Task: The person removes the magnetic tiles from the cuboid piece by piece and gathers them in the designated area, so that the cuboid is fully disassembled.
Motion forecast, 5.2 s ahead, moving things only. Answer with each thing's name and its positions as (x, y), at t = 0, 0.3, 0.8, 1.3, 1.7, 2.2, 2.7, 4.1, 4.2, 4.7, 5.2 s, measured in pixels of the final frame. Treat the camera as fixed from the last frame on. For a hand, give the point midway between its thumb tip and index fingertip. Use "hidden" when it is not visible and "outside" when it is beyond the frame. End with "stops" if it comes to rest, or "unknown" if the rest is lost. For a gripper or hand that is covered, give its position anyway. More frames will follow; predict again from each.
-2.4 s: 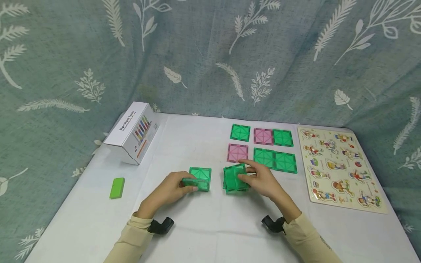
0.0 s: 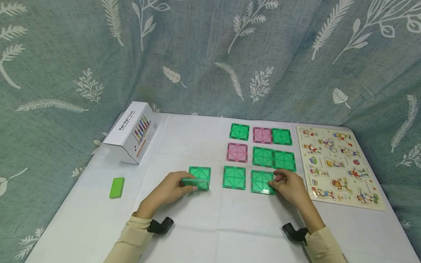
green square magnetic tile: (196, 184) (196, 184) (195, 184) (195, 184) (195, 185) (195, 189) (196, 193) (235, 190) (242, 189) (281, 185) (299, 180)
left hand: (189, 185) (189, 185) (189, 186) (187, 185) (181, 175) (183, 178) (184, 178) (192, 181) (192, 183) (195, 187) (195, 186)
right hand: (263, 177) (263, 174) (216, 186) (196, 186) (195, 186) (195, 189) (196, 192) (233, 190) (240, 189) (275, 184) (287, 178)

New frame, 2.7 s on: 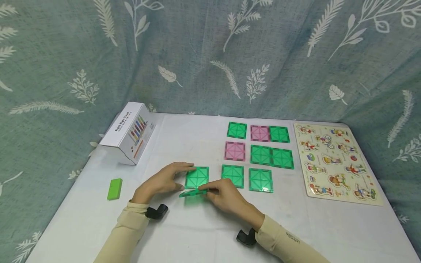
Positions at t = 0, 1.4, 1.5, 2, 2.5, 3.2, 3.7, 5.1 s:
green square magnetic tile: (193, 193) (232, 189) (239, 187) (278, 183) (297, 177) (294, 183) (292, 182) (289, 181)
green square magnetic tile: (197, 178) (197, 179) (198, 181) (200, 184) (201, 184) (201, 184) (203, 187) (229, 215)
left hand: (182, 178) (190, 181) (190, 183) (193, 186) (193, 186) (193, 186) (195, 189) (222, 216)
right hand: (194, 191) (231, 189) (237, 188) (272, 182) (285, 176) (286, 187) (279, 186) (274, 190)

